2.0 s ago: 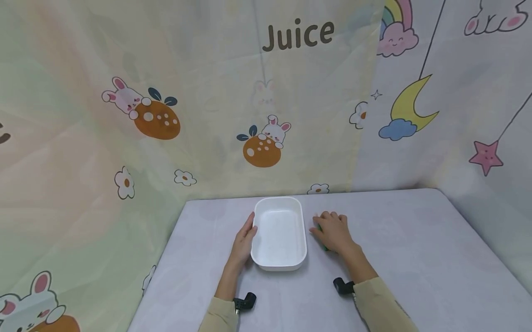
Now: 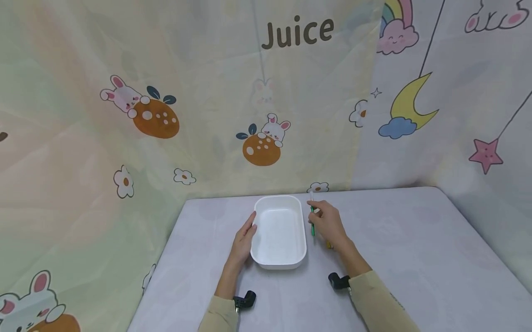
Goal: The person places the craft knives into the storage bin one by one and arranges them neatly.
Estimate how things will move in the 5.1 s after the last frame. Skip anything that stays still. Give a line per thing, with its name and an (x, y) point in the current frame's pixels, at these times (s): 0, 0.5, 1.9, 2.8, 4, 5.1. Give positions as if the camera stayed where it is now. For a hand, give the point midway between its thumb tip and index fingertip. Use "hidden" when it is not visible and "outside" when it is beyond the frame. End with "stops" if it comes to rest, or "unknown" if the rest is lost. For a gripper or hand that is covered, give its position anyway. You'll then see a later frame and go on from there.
green craft knife: (313, 217) (306, 214) (273, 225) (267, 230) (269, 241) (266, 243)
right hand: (312, 209) (306, 206) (271, 216) (264, 223) (265, 236) (264, 240)

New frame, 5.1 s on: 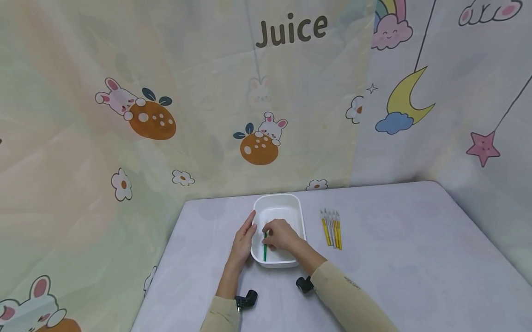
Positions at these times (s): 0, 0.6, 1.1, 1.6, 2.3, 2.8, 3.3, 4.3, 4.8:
right hand: (263, 239) (266, 229) (270, 221) (281, 213) (295, 209) (307, 210) (311, 212) (319, 217) (319, 220)

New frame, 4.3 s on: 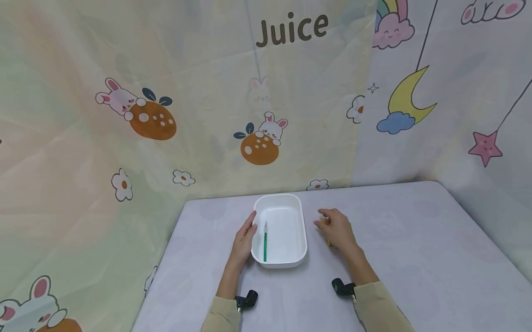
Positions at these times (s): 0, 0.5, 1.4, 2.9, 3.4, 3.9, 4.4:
gold craft knife: hidden (325, 228) (319, 227) (314, 216) (312, 210) (304, 210) (291, 213)
right hand: (319, 217) (320, 220) (314, 230) (313, 217) (313, 208) (303, 206) (290, 209)

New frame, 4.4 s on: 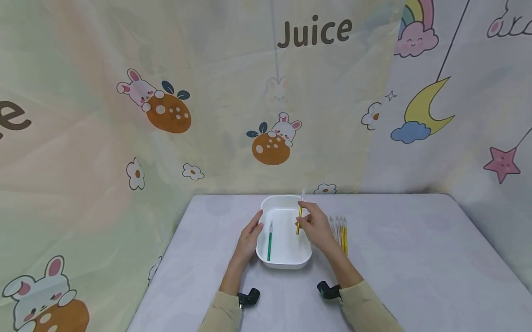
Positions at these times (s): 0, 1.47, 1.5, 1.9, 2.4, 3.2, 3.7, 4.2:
gold craft knife: (300, 215) (280, 225) (280, 225) (280, 228) (279, 231) (278, 238) (277, 241) (272, 242)
right hand: (299, 211) (278, 221) (278, 222) (278, 224) (277, 227) (274, 235) (273, 239) (273, 241)

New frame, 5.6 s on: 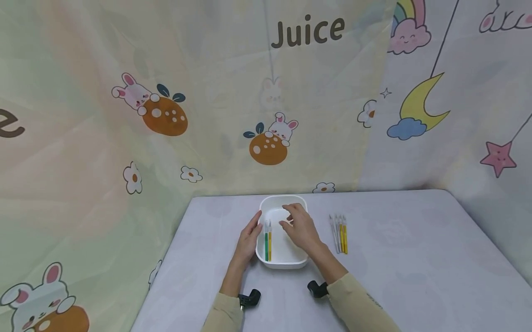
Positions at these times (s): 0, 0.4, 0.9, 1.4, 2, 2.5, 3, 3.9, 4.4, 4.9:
right hand: (283, 215) (289, 212) (299, 209) (306, 210) (315, 212) (323, 211) (326, 214) (325, 219) (325, 220) (323, 227)

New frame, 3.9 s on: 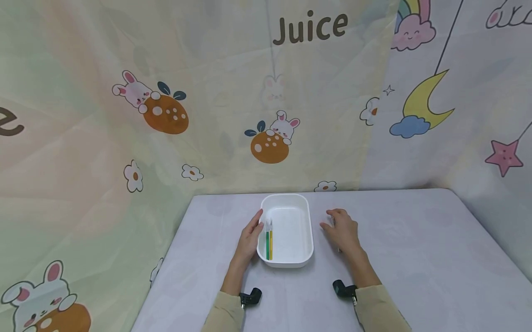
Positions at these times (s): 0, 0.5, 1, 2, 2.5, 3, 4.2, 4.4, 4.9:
silver craft knife: hidden hidden hidden (329, 235) (329, 232) (326, 230) (326, 213) (325, 213) (312, 217)
right hand: (327, 218) (326, 219) (325, 226) (329, 221) (327, 219) (326, 216) (329, 203) (328, 201) (314, 205)

